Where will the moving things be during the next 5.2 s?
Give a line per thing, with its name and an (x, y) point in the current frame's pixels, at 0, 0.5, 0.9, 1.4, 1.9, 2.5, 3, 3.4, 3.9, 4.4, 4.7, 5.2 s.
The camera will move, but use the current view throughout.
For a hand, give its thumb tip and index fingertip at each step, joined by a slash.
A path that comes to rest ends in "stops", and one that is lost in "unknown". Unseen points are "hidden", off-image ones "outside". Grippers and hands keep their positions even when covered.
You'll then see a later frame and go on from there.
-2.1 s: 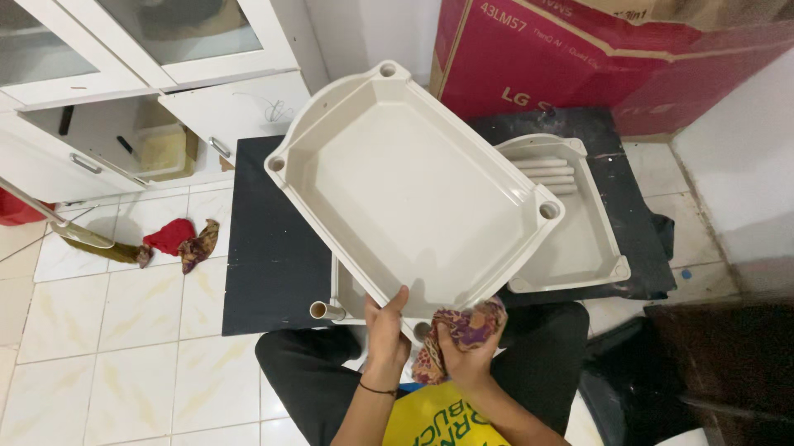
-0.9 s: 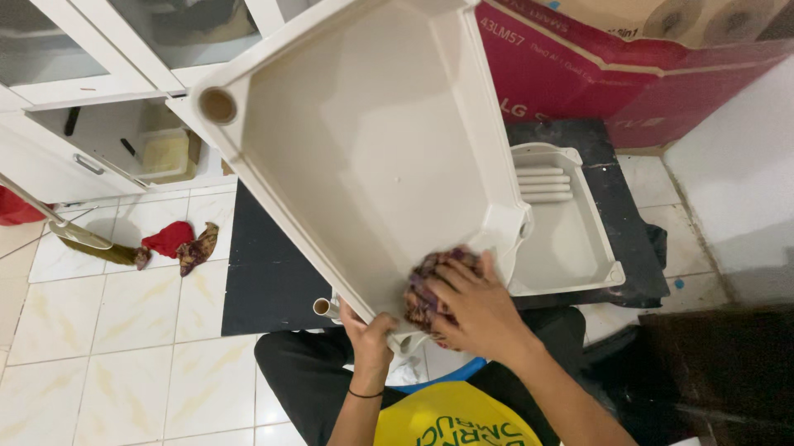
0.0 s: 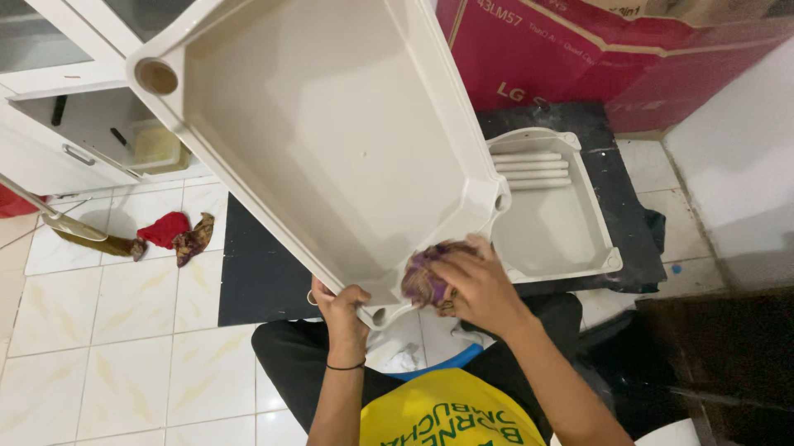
cream plastic tray: (341, 142) (350, 134) (309, 151) (331, 159) (370, 159) (389, 168) (385, 183) (383, 193) (385, 198) (388, 199) (385, 196) (391, 184)
purple patterned cloth: (432, 275) (412, 296) (505, 274) (492, 262) (464, 305) stops
cream rack base with posts: (326, 297) (326, 297) (326, 297) (326, 297) (326, 297) (326, 297) (326, 297) (326, 297) hidden hidden hidden (345, 307)
left hand: (361, 292)/(341, 262) (375, 291)/(354, 258) (337, 290)/(317, 260) (331, 294)/(319, 264) (323, 276)/(320, 240) (306, 245)/(311, 213) (308, 247)/(310, 223) (306, 252)/(312, 234) (309, 257)/(314, 241) (289, 267)/(299, 256) (318, 307)/(318, 300) (446, 300)/(446, 251)
right hand: (451, 290)/(436, 264) (406, 324)/(413, 293) (507, 259)/(511, 267) (492, 239)/(498, 230) (487, 225)/(478, 201) (468, 258)/(463, 226) (462, 268)/(453, 236) (460, 269)/(450, 242) (461, 272)/(453, 244) (488, 256)/(470, 249) (452, 315)/(453, 295) (452, 273)/(454, 261)

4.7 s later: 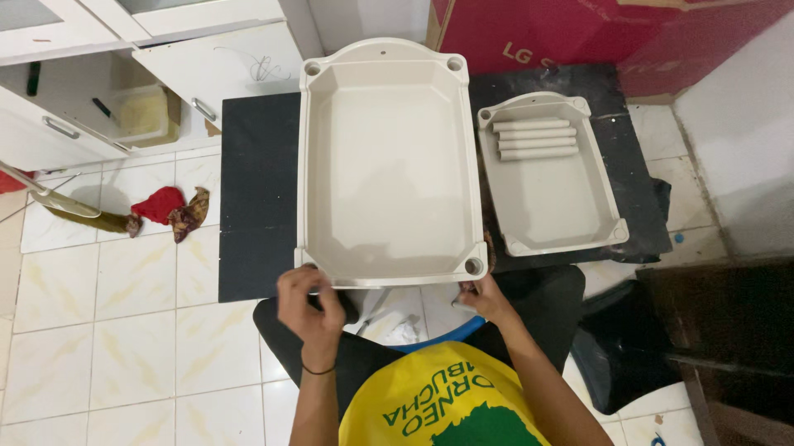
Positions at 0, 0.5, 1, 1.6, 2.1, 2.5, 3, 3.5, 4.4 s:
cream plastic tray: (387, 168) (393, 155) (362, 152) (354, 160) (350, 162) (354, 162) (353, 162) (355, 162) (357, 172)
cream rack base with posts: hidden (349, 276) (467, 163) (460, 156) (446, 156) (450, 155) stops
left hand: (321, 283)/(320, 276) (453, 274)/(453, 224) (439, 221)/(455, 183) (349, 230)/(356, 194) (352, 213)/(373, 203) (335, 222)/(358, 196) (323, 225)/(365, 215) (338, 220)/(373, 219) (344, 229)/(382, 225)
right hand: (455, 289)/(455, 270) (455, 248)/(457, 236) (456, 218)/(463, 216) (422, 242)/(424, 234) (410, 258)/(411, 248) (404, 256)/(403, 243) (411, 262)/(413, 253) (405, 261)/(411, 253) (427, 271)/(430, 263)

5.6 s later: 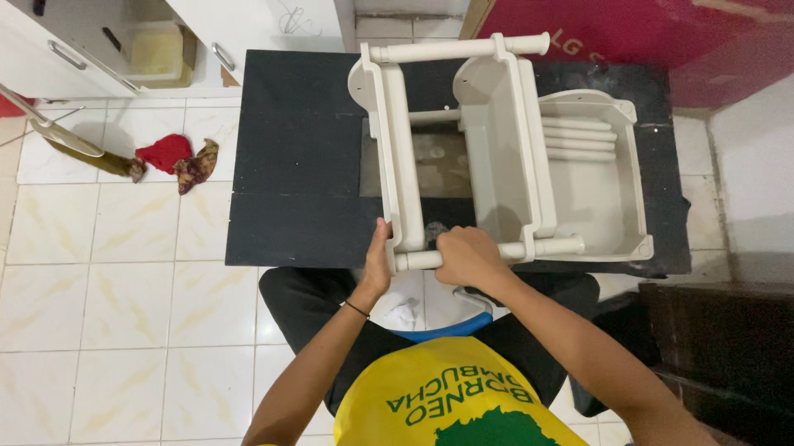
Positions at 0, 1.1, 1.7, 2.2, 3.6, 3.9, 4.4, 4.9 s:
left hand: (378, 220)/(404, 220) (375, 218)/(405, 224) (386, 190)/(404, 190) (403, 207)/(401, 220) (472, 250)/(466, 242) (472, 249)/(467, 243) (476, 257)/(470, 248) (476, 257)/(472, 249)
right hand: (450, 266)/(453, 258) (446, 269)/(450, 259) (439, 261)/(446, 253) (440, 269)/(445, 257) (551, 243)/(550, 235) (553, 244)/(551, 237) (536, 255)/(540, 247) (536, 257)/(542, 245)

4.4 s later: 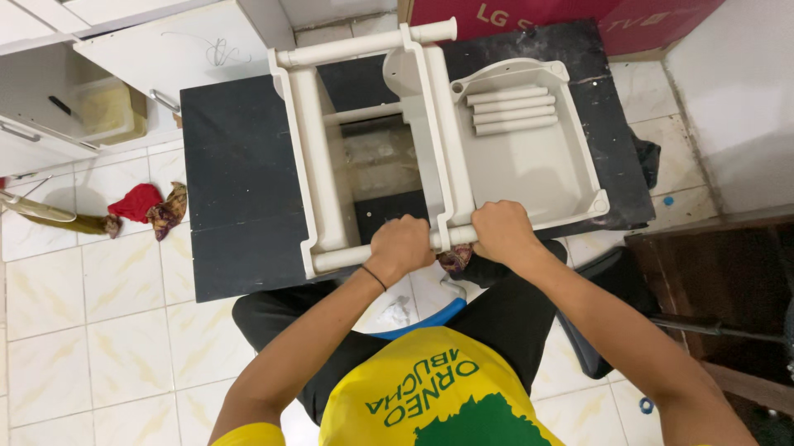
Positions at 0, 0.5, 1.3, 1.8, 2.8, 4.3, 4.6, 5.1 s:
cream plastic tray: (308, 161) (308, 162) (313, 150) (305, 147) (301, 186) (264, 164) (274, 164) (268, 160)
cream rack base with posts: (434, 134) (431, 138) (439, 137) (434, 135) (442, 158) (439, 128) (436, 143) (430, 138)
left hand: (423, 253)/(417, 244) (425, 252)/(420, 245) (292, 200)/(322, 189) (302, 208)/(321, 186) (333, 249)/(321, 213) (327, 195)/(296, 177) (335, 217)/(308, 209) (336, 234)/(322, 230)
right hand: (483, 241)/(486, 232) (484, 242)/(488, 230) (377, 250)/(383, 236) (385, 248)/(388, 238) (391, 300)/(391, 290) (439, 181)/(484, 125) (433, 212)/(476, 173) (420, 226)/(463, 194)

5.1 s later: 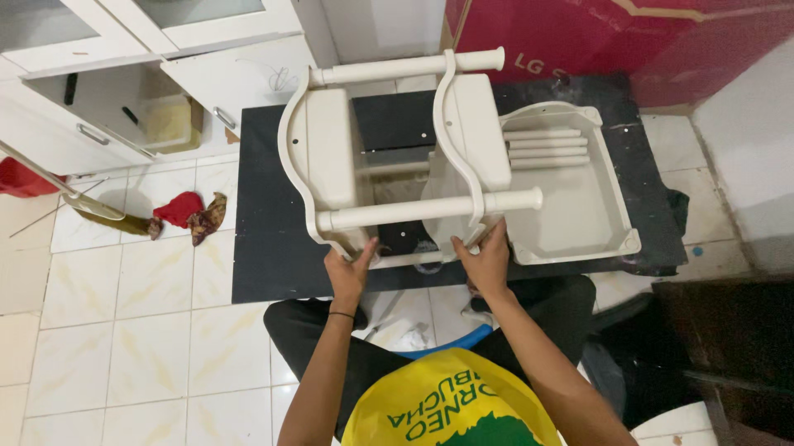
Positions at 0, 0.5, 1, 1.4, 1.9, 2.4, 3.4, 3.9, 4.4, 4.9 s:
cream plastic tray: (325, 167) (325, 157) (323, 154) (328, 160) (326, 155) (331, 157) (329, 154) (339, 154) (342, 161) (336, 163)
cream rack base with posts: (469, 159) (468, 148) (470, 147) (474, 149) (474, 144) (475, 150) (463, 137) (467, 146) stops
left hand: (374, 242)/(362, 238) (403, 268)/(386, 271) (421, 218)/(418, 206) (429, 207)/(428, 214) (448, 221)/(442, 205) (445, 210)/(445, 213) (300, 165)/(323, 155) (323, 177)/(326, 160) (356, 202)/(343, 175) (353, 198)/(360, 192)
right hand: (454, 241)/(498, 213) (526, 236)/(536, 188) (511, 216)/(523, 203) (519, 216)/(530, 206) (526, 212)/(535, 200) (531, 217)/(539, 206) (395, 221)/(397, 196) (406, 230)/(409, 217) (404, 239)/(408, 226) (412, 243)/(414, 237)

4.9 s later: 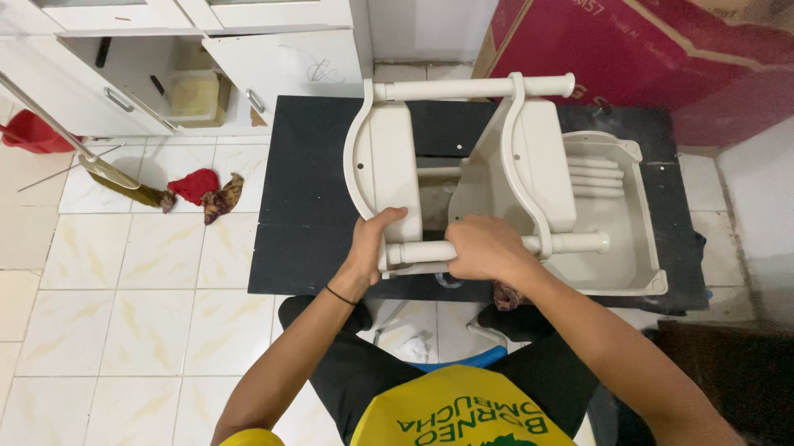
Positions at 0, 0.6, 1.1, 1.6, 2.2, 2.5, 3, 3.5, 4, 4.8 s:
cream plastic tray: (385, 171) (386, 182) (382, 173) (389, 184) (388, 174) (393, 186) (391, 189) (388, 194) (385, 181) (381, 156)
cream rack base with posts: (521, 173) (519, 177) (516, 171) (519, 177) (520, 169) (521, 181) (526, 182) (526, 189) (526, 181) (527, 159)
left hand: (401, 211)/(403, 203) (401, 232)/(402, 218) (388, 211)/(392, 199) (391, 221)/(401, 212) (392, 210)/(409, 205) (394, 223)/(408, 215) (398, 237)/(405, 225) (396, 244)/(402, 224) (399, 230)/(399, 216) (490, 224)/(477, 189)
right hand: (456, 263)/(457, 257) (455, 277)/(456, 270) (439, 264)/(442, 254) (445, 275)/(450, 267) (444, 266)/(448, 256) (450, 279)/(453, 270) (447, 288)/(447, 279) (442, 296)/(446, 283) (436, 279)/(437, 269) (555, 233)/(565, 205)

